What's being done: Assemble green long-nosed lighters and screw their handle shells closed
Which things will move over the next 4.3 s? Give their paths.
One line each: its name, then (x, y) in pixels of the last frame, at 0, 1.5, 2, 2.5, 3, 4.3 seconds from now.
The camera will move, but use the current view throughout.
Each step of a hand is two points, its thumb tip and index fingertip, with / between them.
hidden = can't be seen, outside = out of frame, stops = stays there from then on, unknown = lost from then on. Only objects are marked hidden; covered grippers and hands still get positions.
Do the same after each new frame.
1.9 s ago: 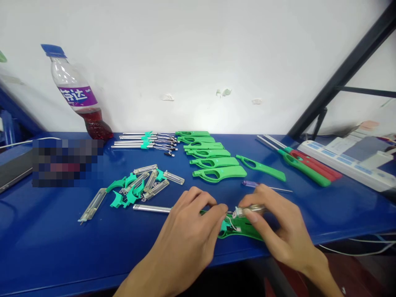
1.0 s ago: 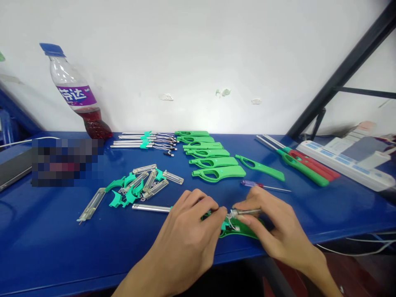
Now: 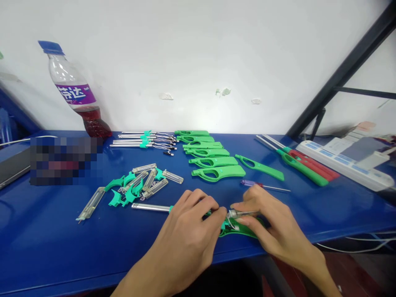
left hand: (219, 215)/(223, 223) (221, 212)/(227, 216) (192, 204)/(198, 207) (191, 206)/(195, 215) (190, 206)/(196, 215) (211, 225)/(229, 211)
right hand: (237, 215)/(234, 214) (233, 217)/(233, 213) (238, 211)/(236, 208) (244, 216)/(240, 215) (254, 223)/(239, 214) (252, 221)/(235, 212)

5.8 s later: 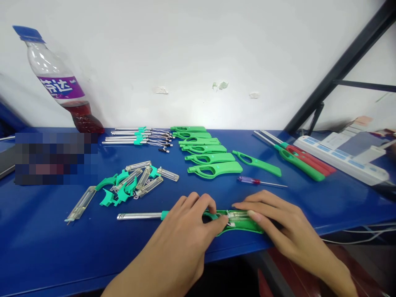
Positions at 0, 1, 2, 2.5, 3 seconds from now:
green long-nosed lighter: (226, 224) (215, 223) (215, 223) (215, 223) (208, 224)
green handle shell cover: (258, 163) (254, 162) (259, 161) (266, 154) (242, 225)
left hand: (196, 230)/(226, 224) (149, 188)/(157, 180) (148, 191)/(164, 184) (148, 191)/(164, 183) (179, 216)/(187, 201)
right hand: (251, 212)/(233, 206) (262, 167)/(257, 155) (264, 162)/(262, 163) (269, 159)/(270, 156) (245, 229)/(248, 218)

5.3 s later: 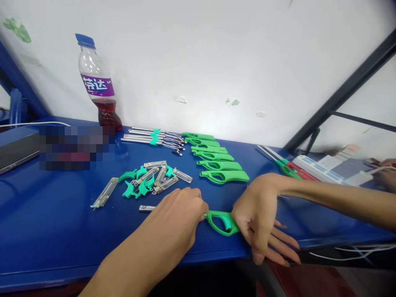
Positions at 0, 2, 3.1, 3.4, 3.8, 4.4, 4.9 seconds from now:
green handle shell cover: (234, 224) (239, 234) (236, 230) (250, 233) (254, 235) (239, 229) (242, 231)
left hand: (190, 213)/(200, 224) (188, 205)/(191, 219) (197, 210)/(195, 224) (197, 209)/(194, 225) (195, 209)/(193, 222) (195, 211)/(200, 216) (173, 211)/(180, 209)
right hand: (261, 265)/(295, 266) (230, 196)/(222, 198) (231, 197)/(218, 202) (252, 181)/(222, 202) (268, 176)/(229, 206) (220, 256)/(227, 222) (225, 258)/(235, 227)

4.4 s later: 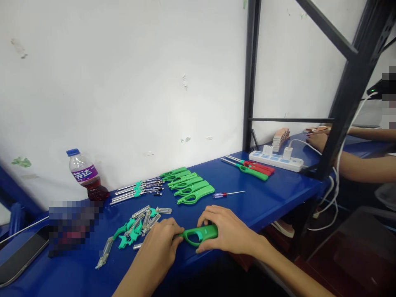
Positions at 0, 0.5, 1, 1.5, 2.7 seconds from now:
green long-nosed lighter: (194, 237) (194, 236) (198, 233) (201, 229) (199, 225)
green handle shell cover: (207, 233) (207, 233) (211, 230) (214, 226) (210, 219)
left hand: (177, 235)/(185, 238) (160, 243)/(167, 240) (176, 234)/(185, 229) (182, 225)/(192, 223) (182, 230)/(192, 226)
right hand: (196, 258)/(200, 232) (197, 256)/(204, 233) (200, 253)/(207, 232) (203, 247)/(210, 231) (208, 225)/(200, 221)

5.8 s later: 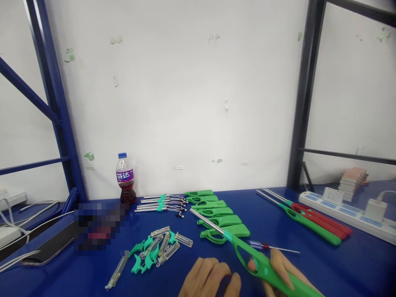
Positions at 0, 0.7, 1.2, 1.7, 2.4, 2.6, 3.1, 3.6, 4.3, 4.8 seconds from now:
green long-nosed lighter: hidden (232, 280) (220, 287) stops
green handle shell cover: hidden (248, 279) (237, 283) stops
small purple-and-red screwdriver: (266, 247) (266, 247) (266, 247) (262, 245) (263, 246) (263, 246) (263, 249) (269, 238) (269, 248) (268, 252)

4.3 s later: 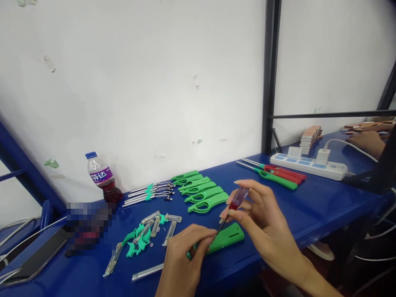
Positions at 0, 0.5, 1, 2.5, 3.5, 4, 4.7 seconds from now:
green long-nosed lighter: (209, 245) (209, 245) (209, 245) (209, 245) (192, 252) (210, 242) (211, 238)
small purple-and-red screwdriver: (233, 207) (233, 210) (234, 208) (246, 201) (239, 202) (229, 204) (226, 203)
left hand: (210, 236)/(220, 235) (215, 240)/(226, 237) (215, 239)/(225, 235) (233, 226)/(236, 204) (232, 227)/(237, 216) (216, 247)/(226, 232) (214, 246)/(226, 230)
right hand: (236, 208)/(237, 183) (234, 211)/(234, 186) (235, 211)/(235, 185) (245, 204)/(237, 181) (239, 204)/(230, 185) (226, 206)/(219, 189) (222, 201)/(217, 188)

